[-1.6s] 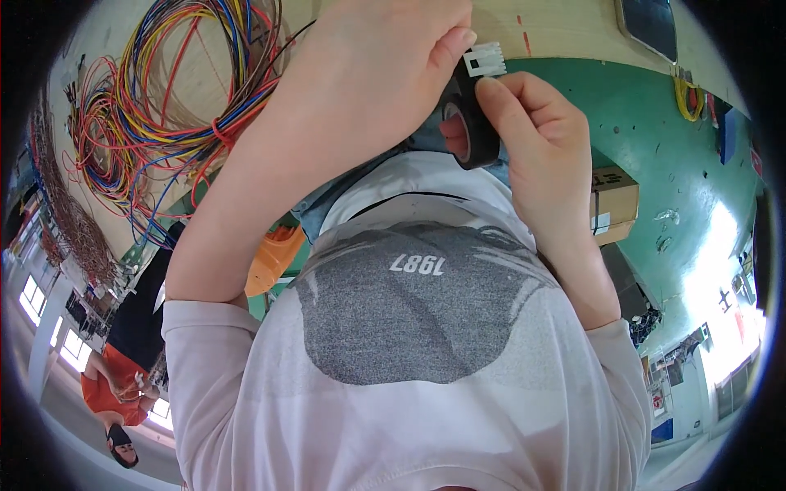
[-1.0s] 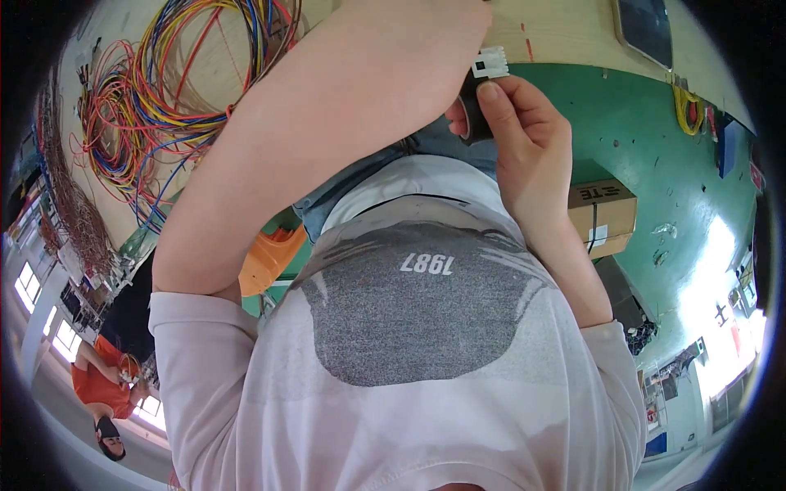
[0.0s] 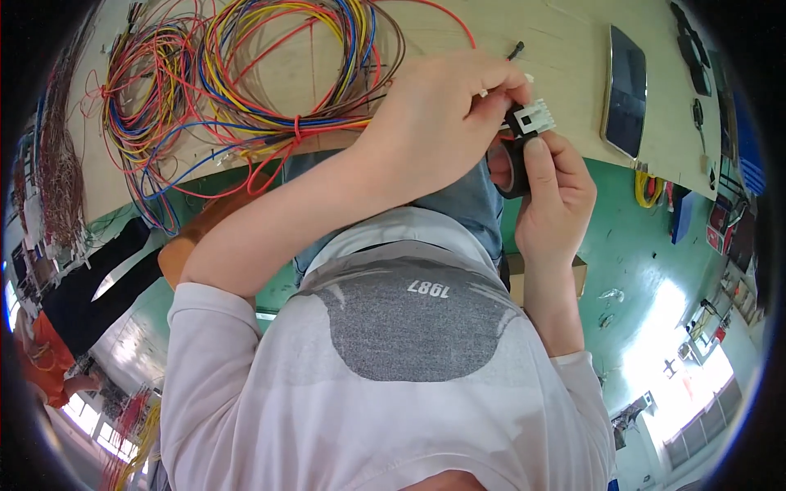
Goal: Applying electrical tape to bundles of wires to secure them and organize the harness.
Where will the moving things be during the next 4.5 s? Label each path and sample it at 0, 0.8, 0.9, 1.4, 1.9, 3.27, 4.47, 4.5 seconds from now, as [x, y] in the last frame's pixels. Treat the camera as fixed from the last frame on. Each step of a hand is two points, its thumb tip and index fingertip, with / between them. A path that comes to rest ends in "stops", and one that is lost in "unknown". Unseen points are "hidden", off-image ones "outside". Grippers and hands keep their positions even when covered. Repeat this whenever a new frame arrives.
black electrical tape roll: [510, 168] [517, 173] [518, 169] [493, 115] [463, 63] [463, 152] [502, 213] [502, 211]
multicolored wire harness with white connectors: [292, 76] [293, 79] [294, 77] [347, 37] [328, 32] [293, 49] [288, 72] [287, 74]
left hand: [503, 94]/[517, 89] [516, 149]/[516, 110] [510, 143]/[512, 105] [439, 124]/[441, 101] [446, 124]/[455, 18] [464, 262]/[485, 74] [471, 186]/[506, 171] [476, 191]/[508, 171]
right hand: [534, 142]/[519, 127] [536, 150]/[529, 131] [529, 145]/[528, 124] [472, 110]/[472, 103] [466, 133]/[473, 117] [526, 126]/[526, 106] [511, 130]/[525, 111] [509, 129]/[523, 110]

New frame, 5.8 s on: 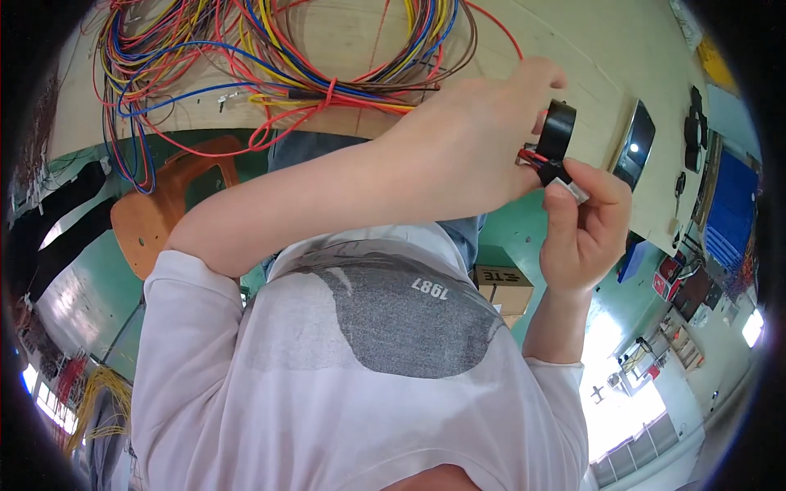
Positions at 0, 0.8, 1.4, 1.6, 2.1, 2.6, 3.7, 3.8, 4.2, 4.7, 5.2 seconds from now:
black electrical tape roll: [556, 131] [576, 130] [566, 121] [563, 119] [531, 208] [552, 78] [533, 108] [517, 233] [530, 90] [520, 95] [512, 157]
multicolored wire harness with white connectors: [356, 49] [357, 52] [363, 53] [367, 52] [356, 52] [375, 59] [381, 40] [390, 36] [381, 35] [371, 36] [388, 28]
left hand: [520, 169]/[543, 105] [583, 173]/[566, 137] [539, 190]/[543, 132] [549, 165]/[542, 93] [575, 199]/[573, 125] [580, 128]/[565, 128] [572, 173]/[570, 116] [532, 249]/[575, 147] [557, 168]/[560, 101] [522, 155]/[533, 54] [501, 245]/[534, 138]
right hand: [538, 191]/[568, 167] [580, 170]/[575, 160] [594, 148]/[589, 137] [594, 155]/[593, 139] [626, 152]/[611, 155] [635, 171]/[625, 170] [606, 159]/[621, 152] [616, 155]/[629, 147] [608, 163]/[621, 150] [605, 163]/[620, 149] [650, 145]/[649, 116]

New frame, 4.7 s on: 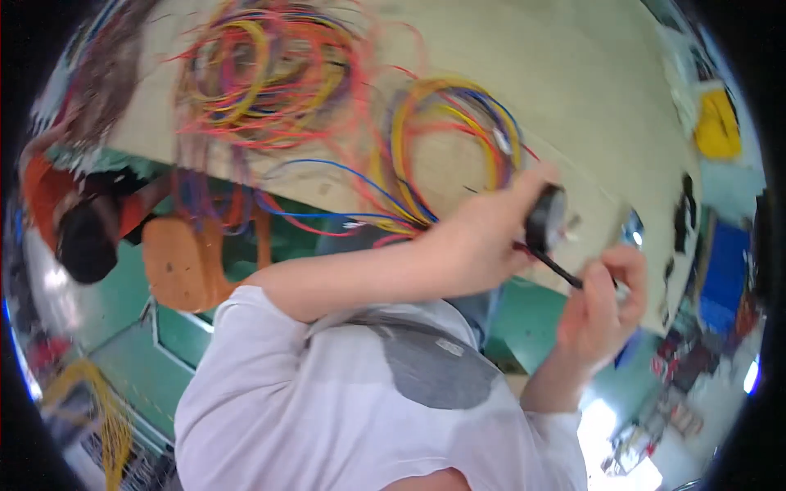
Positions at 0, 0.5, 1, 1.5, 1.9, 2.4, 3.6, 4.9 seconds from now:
black electrical tape roll: [545, 220] [537, 266] [545, 234] [531, 223] [565, 208] [567, 264] [525, 182] [569, 257]
multicolored wire harness with white connectors: [452, 160] [472, 164] [463, 165] [469, 160] [474, 146] [471, 158] [454, 172] [504, 201]
left hand: [541, 263]/[558, 190] [524, 323]/[551, 254] [532, 273]/[550, 214] [540, 269]/[563, 214] [563, 247]/[583, 163] [581, 263]/[591, 208] [541, 243]/[544, 152] [539, 323]/[549, 262]
right hand: [596, 268]/[608, 257] [628, 253]/[631, 231] [555, 267]/[569, 258] [608, 244]/[605, 247] [602, 228]/[597, 227] [662, 215]/[659, 230] [593, 236]/[600, 251] [680, 273]/[675, 270]

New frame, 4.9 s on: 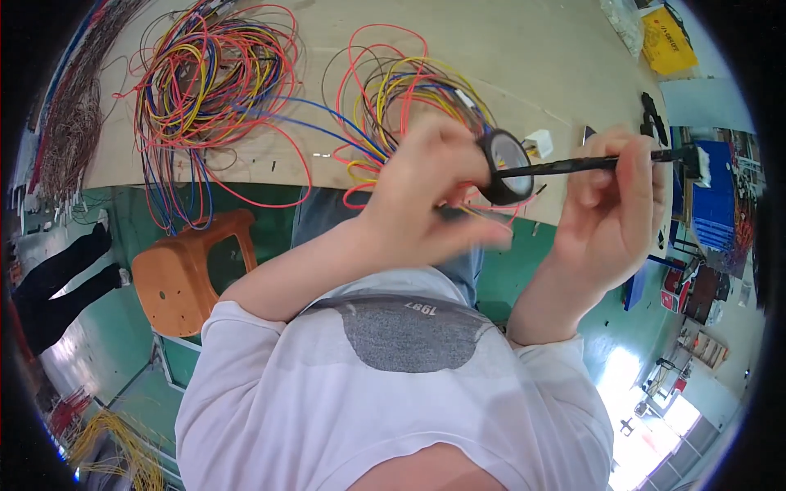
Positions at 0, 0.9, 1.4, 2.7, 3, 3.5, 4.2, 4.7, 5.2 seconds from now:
black electrical tape roll: [505, 167] [455, 124] [469, 158] [456, 180] [502, 188] [561, 201] [511, 272] [389, 182] [371, 179]
multicolored wire harness with white connectors: [415, 129] [424, 120] [437, 122] [444, 124] [428, 122] [415, 118] [415, 117] [406, 120] [372, 124]
left hand: [498, 243]/[484, 176] [483, 166]/[454, 93] [477, 199]/[451, 125] [434, 176]/[425, 169] [427, 196]/[422, 186] [400, 133]/[403, 113] [521, 217]/[524, 203] [349, 204]/[333, 185] [275, 166]/[333, 157]
right hand: [629, 144]/[624, 143] [627, 128]/[607, 140] [627, 139]/[608, 138] [427, 212]/[452, 161] [437, 216]/[439, 204] [577, 217]/[574, 209] [514, 276]/[516, 264] [379, 223]/[399, 195] [382, 213]/[377, 205]

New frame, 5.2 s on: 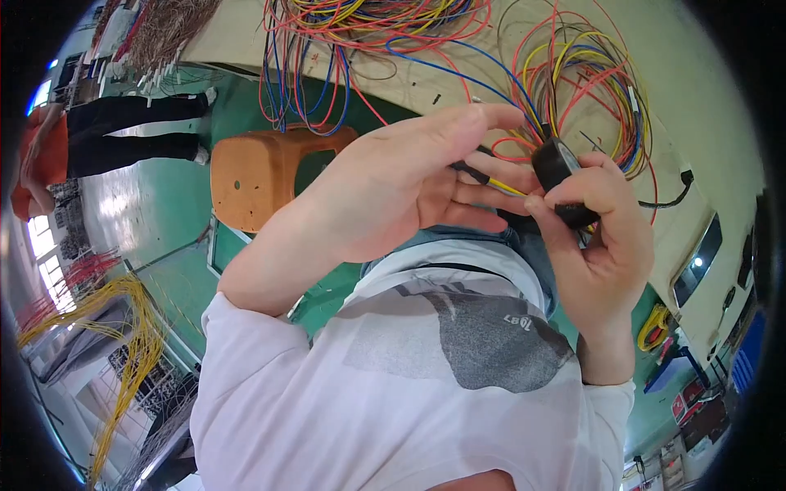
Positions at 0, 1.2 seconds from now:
multicolored wire harness with white connectors: [583, 113] [595, 128]
left hand: [464, 101]/[515, 120] [487, 185]/[505, 155]
right hand: [548, 208]/[557, 200] [562, 219]/[573, 204]

